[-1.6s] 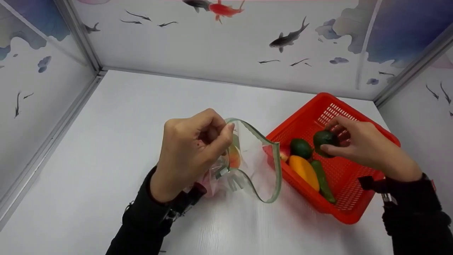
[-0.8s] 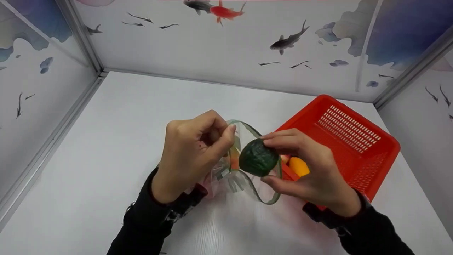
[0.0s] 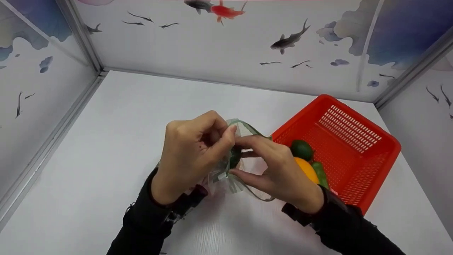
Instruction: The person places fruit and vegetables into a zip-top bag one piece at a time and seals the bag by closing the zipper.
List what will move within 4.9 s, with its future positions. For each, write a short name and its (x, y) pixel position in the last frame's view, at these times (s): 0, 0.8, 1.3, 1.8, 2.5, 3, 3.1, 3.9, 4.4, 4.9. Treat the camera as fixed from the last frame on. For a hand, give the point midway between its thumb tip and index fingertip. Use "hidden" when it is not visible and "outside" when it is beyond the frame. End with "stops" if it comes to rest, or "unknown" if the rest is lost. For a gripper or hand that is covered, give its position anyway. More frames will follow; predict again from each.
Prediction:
clear zip-top bag with green zipper: (228, 169) (226, 171) (235, 161) (237, 162) (237, 162) (237, 163) (236, 163) (234, 162) (231, 170) (228, 172)
bumpy dark green avocado: (234, 155) (232, 148) (231, 143) stops
long green pepper: (321, 175) (321, 175) (321, 175) (321, 175) (328, 177) (336, 148) (335, 147) (248, 174) (238, 170) (236, 173)
right hand: (234, 158) (226, 147) (272, 147) (315, 160) (325, 164) (353, 146) (356, 146) (256, 178) (238, 175) (238, 178)

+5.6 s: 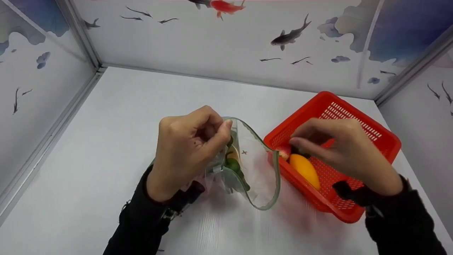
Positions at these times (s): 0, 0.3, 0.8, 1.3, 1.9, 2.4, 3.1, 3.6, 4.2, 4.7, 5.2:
clear zip-top bag with green zipper: (237, 166) (238, 166) (237, 165) (237, 166) (238, 166) (231, 168) (226, 171) (232, 165) (234, 151) (231, 147) (225, 147)
bumpy dark green avocado: (230, 141) (230, 141) (230, 141) (230, 141) (230, 141) (230, 141) (230, 141) (230, 141) (213, 130) (209, 134) (205, 133)
long green pepper: (236, 172) (236, 172) (236, 172) (236, 172) (236, 172) hidden hidden hidden (222, 175) (241, 170) (231, 172)
smooth dark green lime: (299, 149) (299, 149) (301, 147) (310, 142) (301, 149) (249, 168) (236, 165) (243, 173) (247, 168) (252, 137) (255, 149)
left hand: (226, 130) (227, 131) (226, 131) (227, 131) (227, 131) (228, 132) (227, 131) (221, 127) (210, 121) (190, 109) (191, 107)
right hand: (293, 146) (309, 136) (303, 148) (313, 143) (308, 154) (257, 174) (238, 165) (264, 170) (281, 165) (287, 119) (276, 139)

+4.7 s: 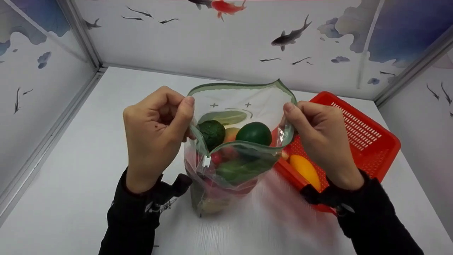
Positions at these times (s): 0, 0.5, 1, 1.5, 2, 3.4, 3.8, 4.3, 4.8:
clear zip-top bag with green zipper: (232, 147) (226, 147) (237, 151) (240, 153) (239, 154) (241, 157) (237, 164) (234, 160) (236, 160)
bumpy dark green avocado: (211, 134) (207, 133) (218, 134) (220, 136) (220, 136) (220, 136) hidden hidden hidden
long green pepper: (242, 169) (232, 172) (240, 176) (233, 192) stops
smooth dark green lime: (253, 137) (256, 149) (263, 156) (262, 162) stops
yellow mango: (304, 171) (304, 171) (304, 171) (304, 171) (315, 176) (330, 137) (253, 143) (236, 161) (233, 165)
left hand: (192, 109) (192, 107) (206, 112) (212, 115) (211, 115) (214, 118) stops
right hand: (288, 119) (277, 139) (297, 143) (300, 161) (302, 172) (348, 133) (269, 149) (253, 170) (254, 176)

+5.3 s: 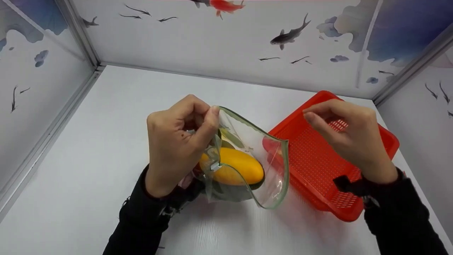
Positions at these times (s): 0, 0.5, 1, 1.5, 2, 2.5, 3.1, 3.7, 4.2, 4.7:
clear zip-top bag with green zipper: (239, 160) (239, 161) (240, 161) (240, 162) (240, 162) (237, 167) (233, 163) (229, 157) (212, 143) (222, 130)
long green pepper: (231, 191) (231, 191) (231, 191) (231, 191) (231, 191) (231, 191) (231, 191) (231, 191) (208, 178) (216, 157)
smooth dark green lime: (258, 183) (258, 183) (258, 183) (258, 183) (258, 183) (258, 183) (258, 183) (258, 183) (239, 154) (251, 142)
yellow mango: (233, 166) (233, 166) (233, 166) (233, 166) (233, 166) (233, 166) (233, 166) (233, 166) (205, 157) (212, 134)
strawberry with green leaves: (280, 152) (280, 152) (290, 154) (306, 141) (314, 146) (251, 153) (227, 138) (224, 138) (211, 128) (226, 108)
left hand: (214, 119) (216, 120) (218, 120) (218, 121) (218, 121) (220, 121) (218, 120) (211, 114) (197, 114) (175, 119)
right hand: (306, 120) (284, 150) (286, 163) (305, 143) (319, 145) (258, 155) (240, 146) (268, 167) (257, 144) (276, 116)

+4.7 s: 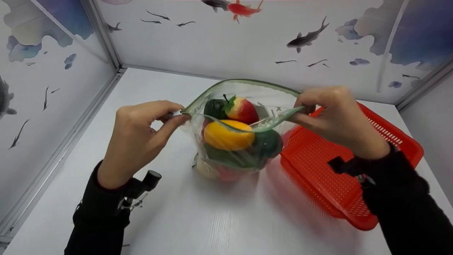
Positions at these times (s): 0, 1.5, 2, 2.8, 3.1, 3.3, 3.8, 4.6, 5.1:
clear zip-top bag with green zipper: (237, 132) (237, 123) (240, 128) (243, 131) (244, 131) (243, 131) (238, 132) (229, 128) (223, 125)
bumpy dark green avocado: (216, 110) (214, 99) (221, 104) (222, 105) (227, 107) (226, 107) (225, 107) (211, 102) (204, 99)
long green pepper: (232, 157) (225, 142) (218, 147) (224, 151) (227, 153) (224, 153) (219, 156) (214, 147) (212, 140)
smooth dark green lime: (268, 144) (263, 129) (245, 156) (258, 149) (263, 150) (261, 150) (255, 157) (255, 138) (250, 126)
yellow mango: (229, 135) (219, 116) (215, 120) (222, 126) (226, 128) (223, 129) (217, 130) (209, 123) (204, 118)
strawberry with green leaves: (241, 110) (241, 99) (244, 115) (250, 109) (253, 111) (252, 113) (251, 117) (238, 104) (230, 98)
left hand: (192, 120) (208, 79) (213, 84) (213, 86) (216, 89) (215, 90) (213, 89) (189, 85) (172, 85)
right hand: (292, 120) (295, 87) (253, 86) (229, 85) (222, 88) (223, 89) (217, 88) (246, 94) (277, 90)

